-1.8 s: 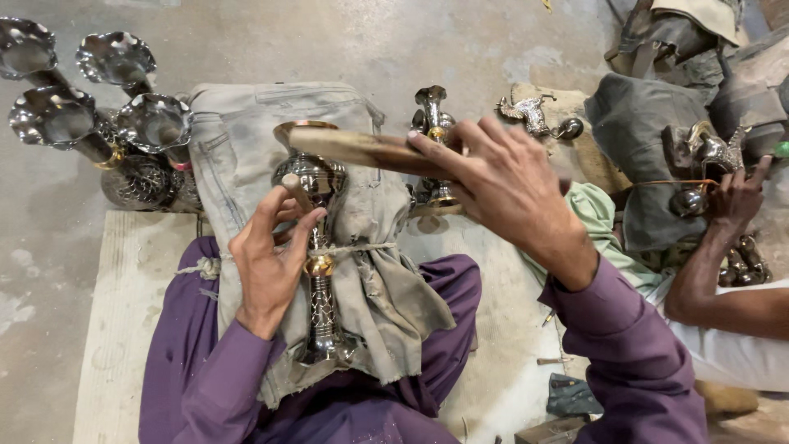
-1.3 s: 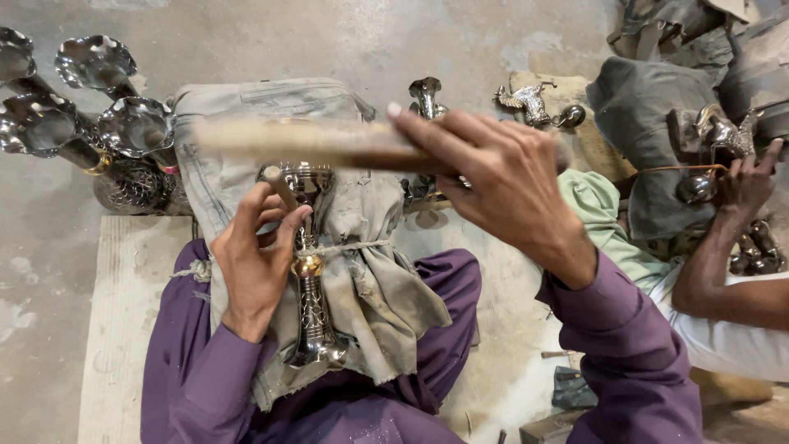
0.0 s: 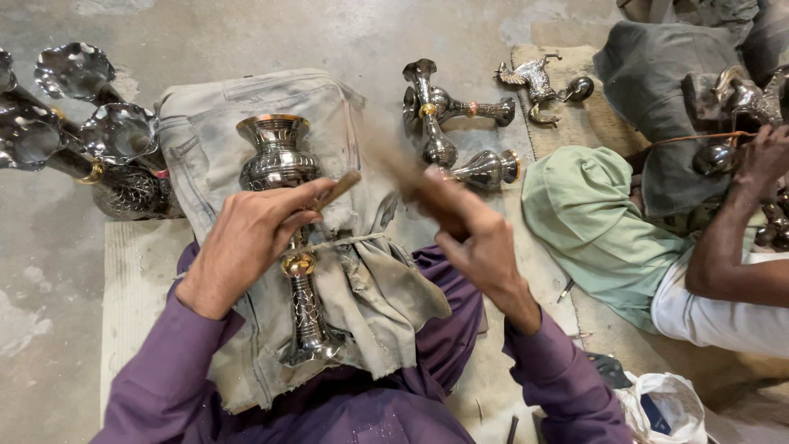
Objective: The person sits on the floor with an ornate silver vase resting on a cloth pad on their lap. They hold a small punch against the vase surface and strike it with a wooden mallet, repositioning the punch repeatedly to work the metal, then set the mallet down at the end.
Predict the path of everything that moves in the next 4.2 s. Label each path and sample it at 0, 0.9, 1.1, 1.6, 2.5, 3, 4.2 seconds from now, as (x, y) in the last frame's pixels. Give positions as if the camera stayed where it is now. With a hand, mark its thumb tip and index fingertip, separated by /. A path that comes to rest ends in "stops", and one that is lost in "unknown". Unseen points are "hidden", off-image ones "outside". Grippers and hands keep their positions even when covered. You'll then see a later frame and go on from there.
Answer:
flat wooden mallet stick: (422, 191) (409, 150) (412, 152) (382, 135) (370, 125) (342, 122) (361, 142)
small wooden-handled punch: (330, 195) (308, 187) (301, 183) (276, 189) (270, 199) (266, 198) (283, 193)
left hand: (322, 213)/(330, 174) (303, 212)/(302, 169) (299, 210)/(292, 169) (296, 213)/(265, 182) (291, 212)/(255, 184) (289, 212)/(251, 182) (297, 211)/(269, 180)
right hand: (443, 234)/(439, 175) (459, 183)/(447, 131) (447, 165)/(419, 121) (423, 145)/(376, 96) (439, 159)/(397, 98) (438, 158)/(400, 95) (435, 165)/(398, 106)

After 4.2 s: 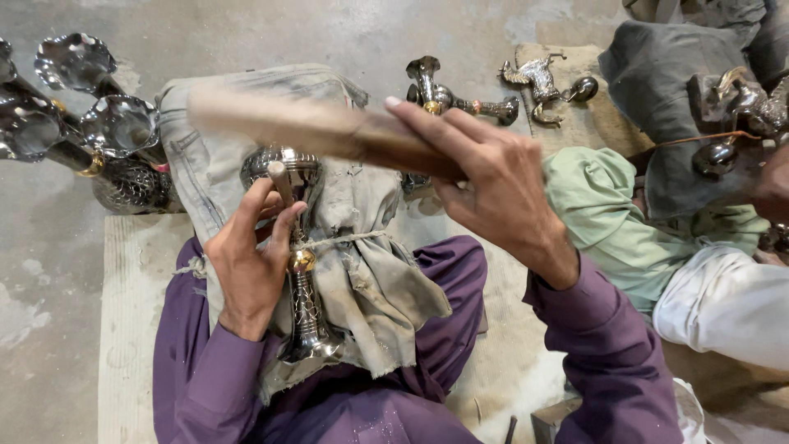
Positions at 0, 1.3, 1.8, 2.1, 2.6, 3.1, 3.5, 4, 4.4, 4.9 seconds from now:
flat wooden mallet stick: (364, 138) (414, 149) (435, 149) (429, 180) (437, 205) (456, 221) (480, 260) (473, 215) (422, 181) (407, 181)
small wooden-handled punch: (284, 189) (317, 178) (332, 186) (336, 189) (348, 197) (356, 209) (296, 155) (331, 187) stops
left hand: (298, 207)/(270, 176) (313, 203)/(311, 161) (318, 210)/(331, 167) (310, 210)/(337, 169) (326, 214)/(349, 179) (331, 216)/(359, 192) (299, 192)/(291, 142) (318, 209)/(330, 163) stops
right hand: (438, 163)/(402, 102) (457, 196)/(443, 132) (444, 223)/(454, 158) (449, 238)/(455, 181) (445, 250)/(457, 201) (440, 266)/(460, 227) (451, 293)/(479, 264) (452, 275)/(470, 254) (439, 241)/(450, 191) (451, 241)/(445, 178)

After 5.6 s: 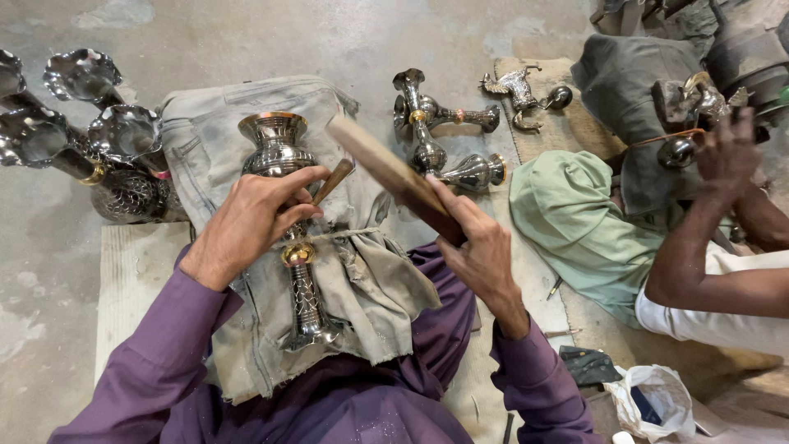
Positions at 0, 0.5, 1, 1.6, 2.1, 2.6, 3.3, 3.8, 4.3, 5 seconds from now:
flat wooden mallet stick: (399, 181) (415, 173) (416, 184) (420, 190) (412, 199) (414, 198) (411, 200) (413, 203) (426, 201) (503, 212)
small wooden-handled punch: (328, 185) (329, 187) (328, 190) (330, 191) (331, 193) (330, 192) (328, 192) (330, 194) (331, 194) (241, 169)
left hand: (319, 210)/(326, 164) (316, 212)/(328, 166) (318, 214)/(329, 169) (318, 216)/(331, 171) (318, 217)/(333, 172) (318, 217)/(331, 170) (317, 217)/(330, 171) (316, 215)/(331, 171) (319, 218)/(336, 172) (265, 197)/(241, 150)
right hand: (445, 236)/(437, 175) (441, 238)/(442, 174) (438, 248)/(442, 186) (453, 246)/(454, 185) (452, 243)/(447, 194) (452, 245)/(448, 191) (452, 245)/(447, 194) (452, 248)/(452, 195) (453, 257)/(457, 198) (443, 281)/(470, 224)

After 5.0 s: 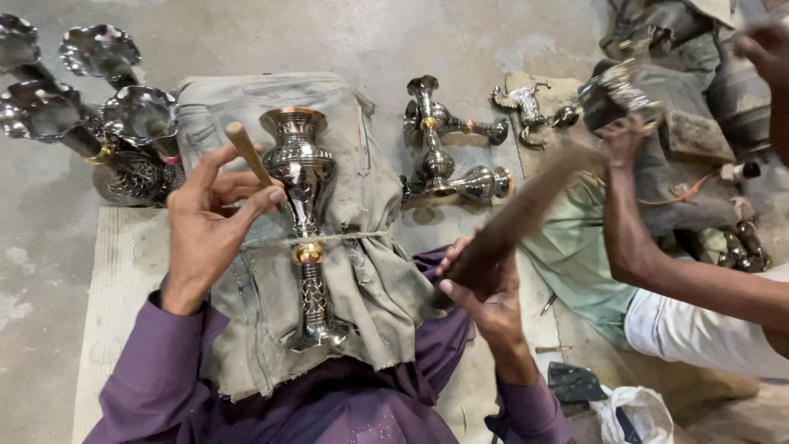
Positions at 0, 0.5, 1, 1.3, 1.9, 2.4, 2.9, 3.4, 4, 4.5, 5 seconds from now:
flat wooden mallet stick: (512, 226) (430, 171) (430, 173) (427, 137) (426, 148) (431, 164) (429, 155) (394, 250) (331, 319) (483, 253) (442, 193)
small wooden-handled punch: (254, 162) (312, 184) (321, 176) (321, 177) (323, 176) (321, 176) (321, 176) (222, 218) (283, 256) (266, 200) (332, 185)
left hand: (276, 191)/(255, 143) (312, 207)/(307, 160) (317, 205)/(317, 160) (317, 204)/(316, 162) (317, 204)/(316, 161) (313, 204)/(314, 160) (311, 203)/(314, 161) (256, 237)/(226, 209) (312, 274)/(283, 245) (282, 223)/(265, 185) (323, 208)/(325, 167)
right hand: (447, 289)/(477, 235) (438, 239)/(450, 190) (463, 206)/(438, 153) (471, 192)/(451, 120) (471, 202)/(449, 129) (478, 202)/(450, 141) (480, 207)/(462, 133) (401, 320)/(408, 276) (373, 341)/(369, 307) (421, 292)/(438, 268) (418, 269)/(426, 232)

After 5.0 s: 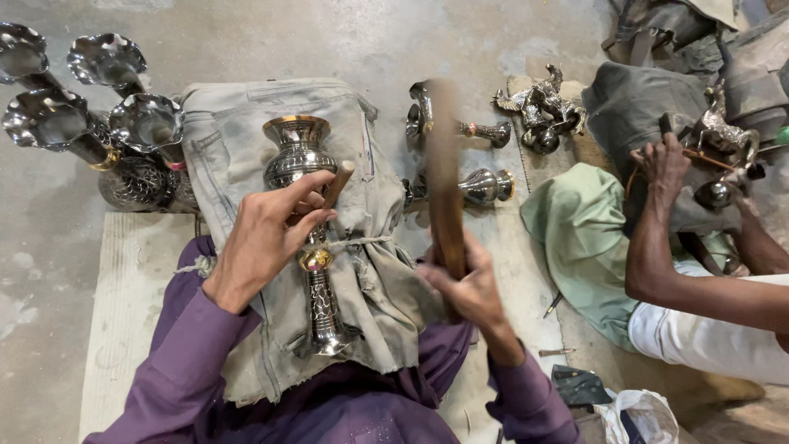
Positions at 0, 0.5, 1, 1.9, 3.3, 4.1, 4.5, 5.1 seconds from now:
flat wooden mallet stick: (445, 197) (416, 190) (405, 197) (427, 175) (428, 184) (453, 167) (442, 176) (452, 159)
right hand: (421, 274)/(429, 236) (434, 243)/(445, 195) (445, 239)/(432, 188) (472, 226)/(461, 165) (477, 224)/(467, 170) (483, 228)/(483, 166) (483, 223)/(480, 163) (478, 223)/(486, 159)

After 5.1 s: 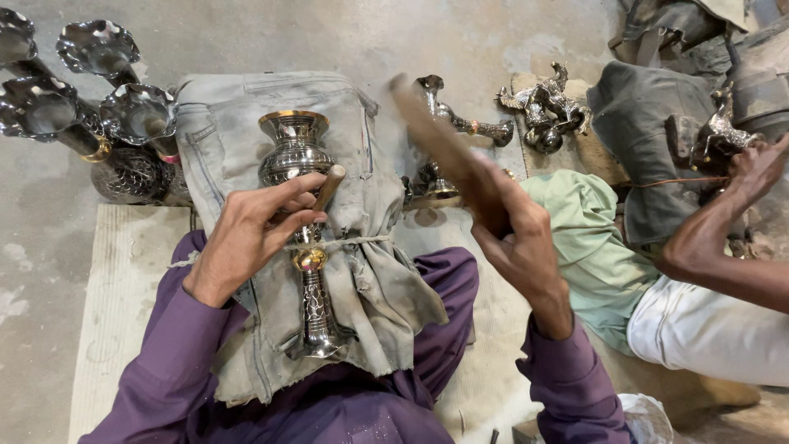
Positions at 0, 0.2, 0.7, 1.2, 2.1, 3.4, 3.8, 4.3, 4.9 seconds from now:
flat wooden mallet stick: (452, 158) (441, 160) (440, 161) (432, 163) (418, 202) (387, 151) (405, 160) (375, 136) (422, 162)
small wooden-handled punch: (325, 192) (325, 192) (322, 194) (320, 191) (304, 204) (293, 192) (293, 190) stops
left hand: (316, 217)/(322, 171) (315, 217)/(319, 172) (314, 218)/(315, 175) (314, 218)/(314, 173) (302, 217)/(302, 188) (301, 209)/(283, 174) (303, 210)/(283, 172) (299, 210)/(282, 177) (297, 209)/(287, 171)
right hand: (477, 224)/(488, 159) (478, 211)/(478, 150) (476, 213)/(476, 150) (478, 209)/(473, 147) (463, 222)/(443, 177) (442, 181)/(419, 127) (438, 171)/(415, 128) (441, 178)/(422, 117) (444, 170)/(420, 130)

